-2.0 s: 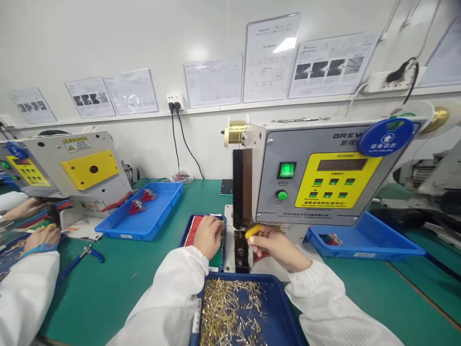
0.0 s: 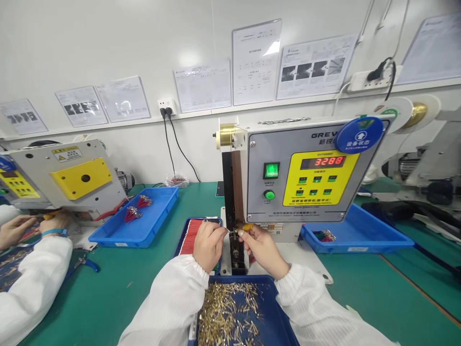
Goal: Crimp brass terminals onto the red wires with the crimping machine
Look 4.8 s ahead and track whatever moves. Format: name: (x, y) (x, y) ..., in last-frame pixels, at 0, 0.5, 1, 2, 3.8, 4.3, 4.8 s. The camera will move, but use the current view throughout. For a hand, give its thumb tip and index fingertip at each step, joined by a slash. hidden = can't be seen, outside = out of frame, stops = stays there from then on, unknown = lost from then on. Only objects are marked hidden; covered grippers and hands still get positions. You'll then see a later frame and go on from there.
left hand: (223, 232)/(227, 232) (223, 233)/(228, 232) (223, 233)/(228, 231) (224, 234)/(228, 234) (209, 240)/(212, 240) stops
right hand: (240, 230)/(244, 235) (241, 231)/(244, 237) (241, 230)/(245, 239) (246, 230)/(252, 240) unknown

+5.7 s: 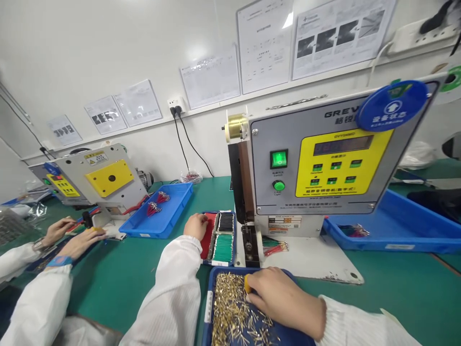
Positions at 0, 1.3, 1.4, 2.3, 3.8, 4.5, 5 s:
left hand: (205, 222)/(208, 221) (224, 233)/(228, 239) (224, 234)/(228, 240) (224, 226)/(228, 228) (232, 223)/(237, 222) stops
right hand: (253, 294)/(256, 297) (250, 303)/(254, 303) (250, 301)/(255, 303) (250, 285)/(249, 288) (249, 225)/(253, 230) stops

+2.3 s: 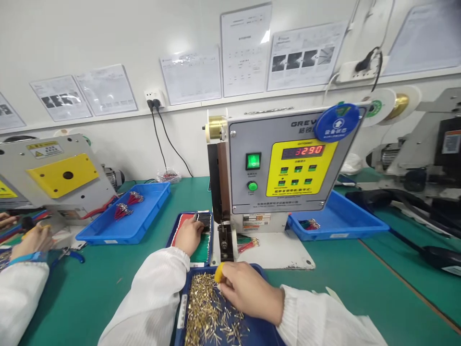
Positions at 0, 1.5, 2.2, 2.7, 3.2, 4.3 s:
left hand: (201, 227)/(205, 229) (209, 224)/(214, 223) (210, 226)/(216, 223) (209, 226)/(216, 225) (208, 227)/(215, 224) (206, 224)/(212, 222)
right hand: (224, 283)/(223, 286) (225, 225)/(229, 230) stops

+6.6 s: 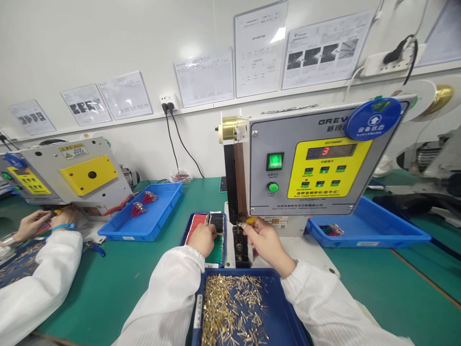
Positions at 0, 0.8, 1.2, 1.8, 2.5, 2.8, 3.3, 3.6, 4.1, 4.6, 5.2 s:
left hand: (213, 233)/(215, 237) (218, 224)/(222, 226) (225, 227)/(230, 226) (226, 228)/(232, 227) (226, 228)/(231, 225) (228, 228)/(231, 227) (228, 229)/(231, 227) (228, 229)/(232, 227) (227, 228)/(231, 227) (194, 218)/(198, 221) (193, 224)/(195, 227)

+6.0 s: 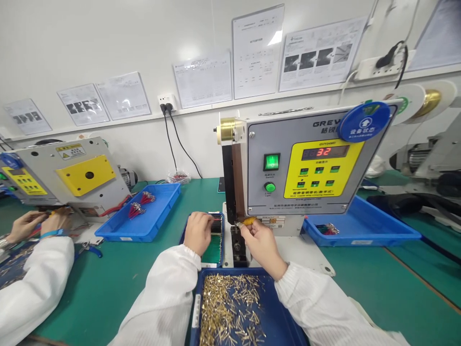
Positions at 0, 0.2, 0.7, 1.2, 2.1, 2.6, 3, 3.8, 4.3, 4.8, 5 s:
left hand: (211, 220)/(213, 221) (223, 227)/(228, 226) (224, 227)/(229, 226) (222, 227)/(227, 225) (226, 238)/(231, 241) (206, 222)/(210, 221) (212, 234)/(213, 238) (212, 236)/(214, 238) (211, 226)/(214, 228) stops
right hand: (241, 224)/(245, 232) (241, 223)/(245, 231) (240, 223)/(245, 232) (244, 223)/(247, 230) (269, 236)/(270, 242) (248, 263)/(256, 274) (250, 295)/(254, 302) (248, 282)/(251, 287) (248, 281)/(251, 287) (237, 265)/(229, 265) (236, 249)/(233, 246)

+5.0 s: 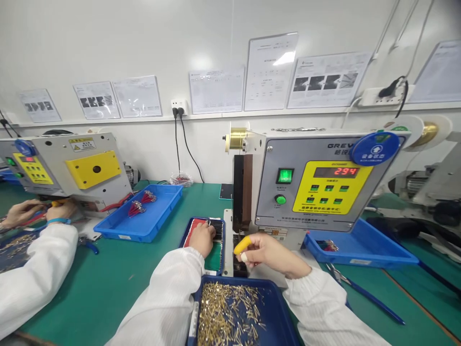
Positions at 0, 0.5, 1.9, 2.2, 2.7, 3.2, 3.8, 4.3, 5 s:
brass terminal: (238, 258) (242, 235) stops
left hand: (212, 232)/(214, 237) (222, 229)/(225, 232) (227, 234)/(232, 233) stops
right hand: (240, 257)/(237, 254) (243, 234)/(247, 239) stops

